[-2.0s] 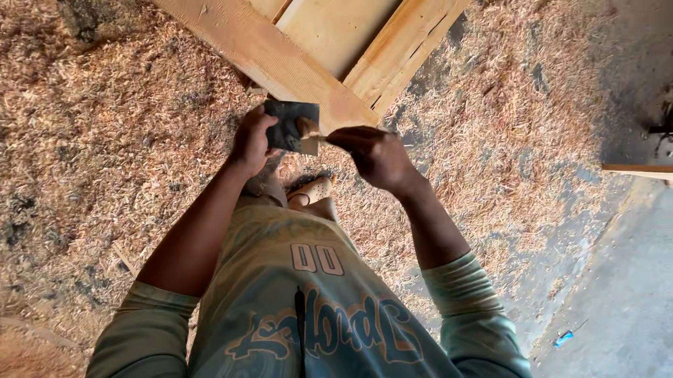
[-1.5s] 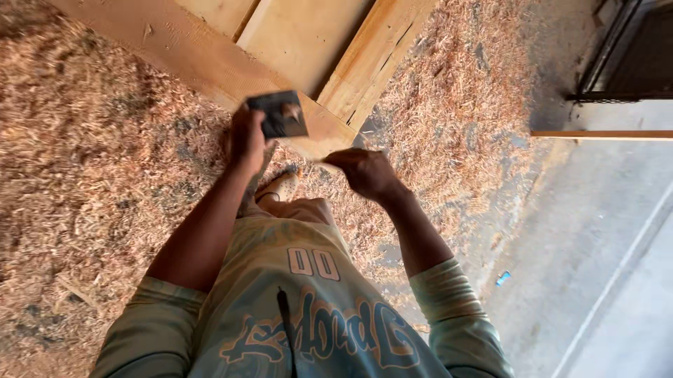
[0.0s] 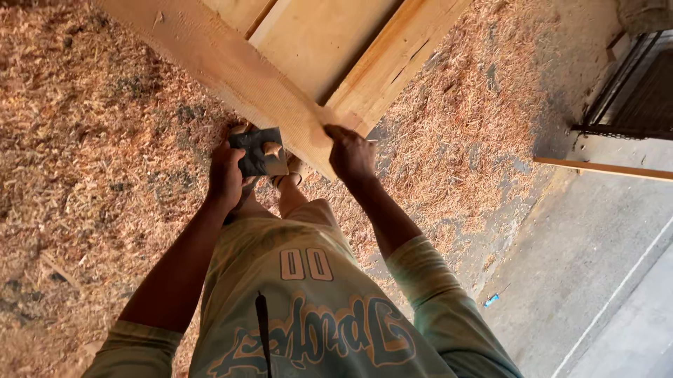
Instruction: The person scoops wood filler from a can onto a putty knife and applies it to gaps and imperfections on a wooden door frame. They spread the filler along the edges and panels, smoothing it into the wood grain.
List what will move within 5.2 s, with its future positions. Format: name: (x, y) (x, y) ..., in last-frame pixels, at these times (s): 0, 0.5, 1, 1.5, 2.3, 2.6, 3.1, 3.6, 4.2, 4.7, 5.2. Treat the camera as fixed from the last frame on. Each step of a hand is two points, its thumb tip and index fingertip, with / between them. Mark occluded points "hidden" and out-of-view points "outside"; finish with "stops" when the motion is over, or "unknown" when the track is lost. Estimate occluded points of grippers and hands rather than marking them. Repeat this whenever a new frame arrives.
dark metal scraper with a lump of filler: (259, 152) (272, 147) (266, 140) (331, 151) (376, 124) (372, 109) (354, 66) (368, 147) (361, 127) (351, 145) (337, 161)
plain metal putty scraper: (329, 129) (366, 119) (347, 165) (387, 168) (424, 169) (430, 132) (431, 84) (419, 61) (442, 64) (415, 76) (433, 56)
left hand: (240, 149)/(241, 153) (254, 145)/(257, 144) (252, 132)/(262, 121) (319, 145)/(323, 140) (360, 121)/(365, 117) (359, 103)/(364, 97) (341, 76)/(340, 69) (358, 154)/(356, 148) (353, 138)/(353, 134) (340, 153)/(338, 148) (328, 170)/(327, 168)
right hand: (340, 130)/(326, 124) (370, 130)/(357, 121) (354, 172)/(347, 157) (388, 170)/(384, 167) (422, 171)/(430, 153) (445, 136)/(429, 127) (442, 78)/(416, 81) (435, 64)/(410, 66) (455, 58)/(432, 62) (427, 74)/(405, 67) (440, 57)/(424, 57)

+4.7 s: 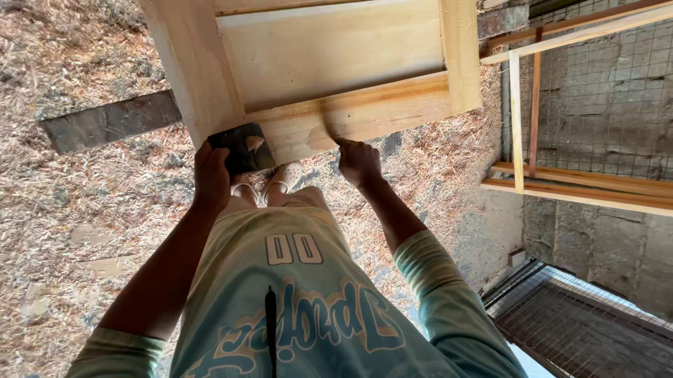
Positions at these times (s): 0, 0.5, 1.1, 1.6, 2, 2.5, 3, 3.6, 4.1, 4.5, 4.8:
dark metal scraper with a lump of filler: (242, 149) (218, 155) (208, 158) (286, 125) (362, 153) (455, 161) (519, 134) (615, 61) (556, 30) (539, 75) (484, 133)
plain metal putty scraper: (339, 140) (362, 136) (292, 138) (323, 145) (431, 125) (496, 151) (611, 168) (660, 84) (636, 20) (614, 61) (497, 98)
left hand: (226, 149)/(227, 143) (202, 156)/(202, 153) (192, 150)/(195, 145) (272, 126)/(274, 124) (342, 132)/(347, 133) (451, 138)/(450, 146) (505, 120)/(511, 120) (599, 46)/(613, 39) (546, 23)/(545, 13) (530, 84)/(524, 72) (475, 151)/(472, 146)
right hand: (348, 143)/(335, 128) (366, 139)/(355, 133) (290, 135)/(290, 125) (325, 159)/(321, 141) (436, 124)/(439, 110) (497, 151)/(499, 139) (612, 169)/(628, 164) (655, 87)/(662, 72) (644, 25)/(641, 20) (619, 56)/(611, 71) (505, 87)/(496, 99)

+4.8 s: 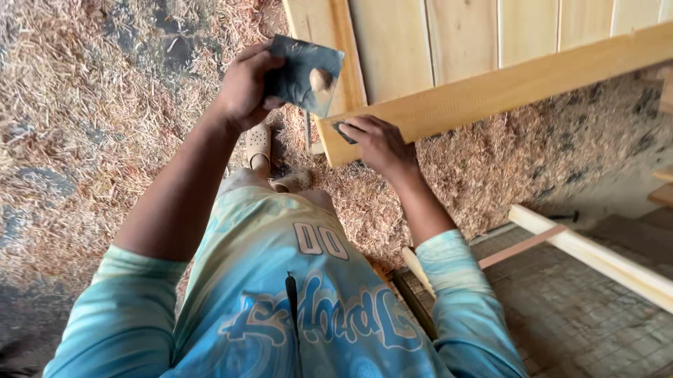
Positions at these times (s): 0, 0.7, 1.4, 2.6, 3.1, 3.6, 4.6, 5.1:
dark metal scraper with a lump of filler: (305, 76) (268, 121) (289, 133) (247, 134) (257, 137) (308, 111) (241, 51) outside
plain metal putty scraper: (346, 130) (349, 140) (358, 140) (362, 137) (325, 118) (353, 128) (321, 65) (306, 48)
left hand: (278, 61)/(285, 59) (245, 103)/(251, 103) (267, 125)/(277, 116) (228, 121)/(235, 117) (230, 127)/(239, 123) (287, 109)/(291, 109) (222, 48)/(230, 45) outside
right hand: (359, 137)/(344, 128) (357, 139)/(341, 127) (372, 138)/(364, 130) (356, 148)/(357, 128) (335, 124)/(331, 106) (348, 141)/(351, 136) (322, 80)/(320, 64) (310, 59)/(315, 46)

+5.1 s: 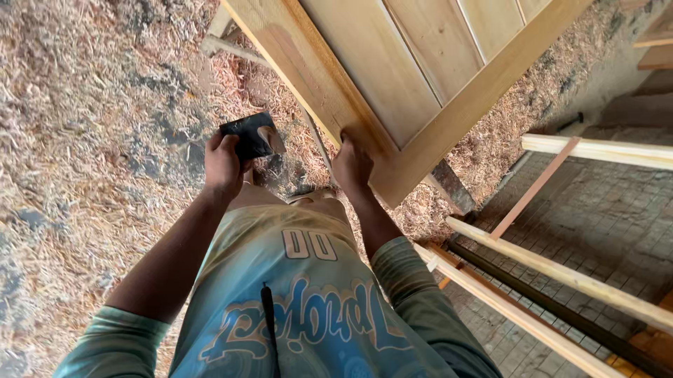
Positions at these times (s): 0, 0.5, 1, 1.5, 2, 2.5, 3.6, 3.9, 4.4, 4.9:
dark metal scraper with a lump of filler: (251, 138) (247, 126) (301, 119) (402, 140) (410, 157) (376, 127) (346, 113) (350, 118) (345, 91) (351, 94)
plain metal putty scraper: (344, 135) (349, 125) (358, 126) (441, 183) (407, 204) (337, 189) (345, 178) (364, 188) (361, 170) (367, 187)
left hand: (235, 136)/(240, 134) (231, 122)/(235, 123) (283, 115)/(288, 115) (397, 128)/(403, 130) (413, 141)/(415, 147) (383, 115)/(383, 121) (351, 101)/(352, 104) (352, 103)/(353, 106) (345, 78)/(349, 81) (351, 80)/(355, 83)
right hand: (351, 142)/(349, 130) (346, 134)/(342, 121) (355, 134)/(357, 128) (441, 188)/(445, 171) (407, 212)/(411, 196) (334, 190)/(336, 193) (346, 183)/(348, 184) (360, 191)/(373, 186) (350, 173)/(361, 167) (363, 186)/(370, 180)

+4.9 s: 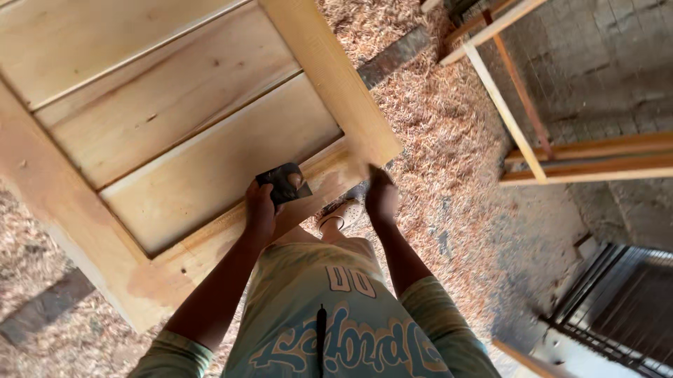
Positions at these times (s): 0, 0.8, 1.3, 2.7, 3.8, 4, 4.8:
dark metal scraper with a lump of filler: (284, 184) (350, 150) (350, 150) (205, 192) (205, 192) (204, 185) (210, 166)
plain metal putty scraper: (375, 173) (399, 158) (411, 139) (155, 94) (157, 100) (174, 84) (213, 76)
left hand: (271, 183)/(274, 178) (330, 153)/(332, 151) (334, 159)/(338, 150) (196, 201)/(196, 194) (198, 204)/(196, 198) (196, 198)/(196, 193) (200, 176)/(199, 168)
right hand: (374, 178)/(369, 167) (401, 163)/(400, 146) (419, 144)/(404, 141) (168, 106)/(157, 99) (174, 98)/(154, 102) (186, 81)/(171, 81) (228, 78)/(209, 73)

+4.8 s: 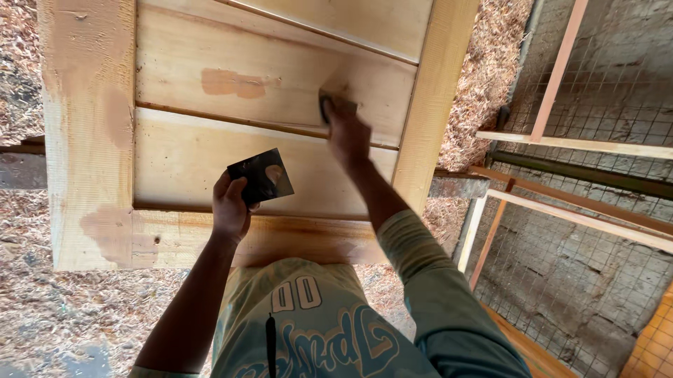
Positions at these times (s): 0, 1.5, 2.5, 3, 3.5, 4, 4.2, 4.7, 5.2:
dark metal scraper with a lump of filler: (260, 177) (311, 198) (464, 192) (461, 117) (439, 155) (502, 107) (476, 124) (441, 106) (419, 106)
plain metal putty scraper: (327, 106) (397, 132) (520, 188) (482, 100) (487, 89) (599, 77) (568, 73) (352, 54) (338, 69)
left hand: (243, 178)/(247, 172) (303, 205)/(311, 202) (443, 202)/(445, 189) (440, 129)/(438, 119) (439, 164)/(426, 158) (493, 125)/(484, 117) (473, 138)/(469, 133) (436, 122)/(427, 117) (418, 120)/(412, 115)
right hand: (337, 118)/(326, 101) (399, 136)/(396, 127) (521, 197)/(516, 188) (452, 89)/(450, 92) (497, 84)/(487, 84) (601, 57)/(588, 92) (573, 45)/(562, 79) (362, 46)/(347, 53) (355, 60)/(340, 68)

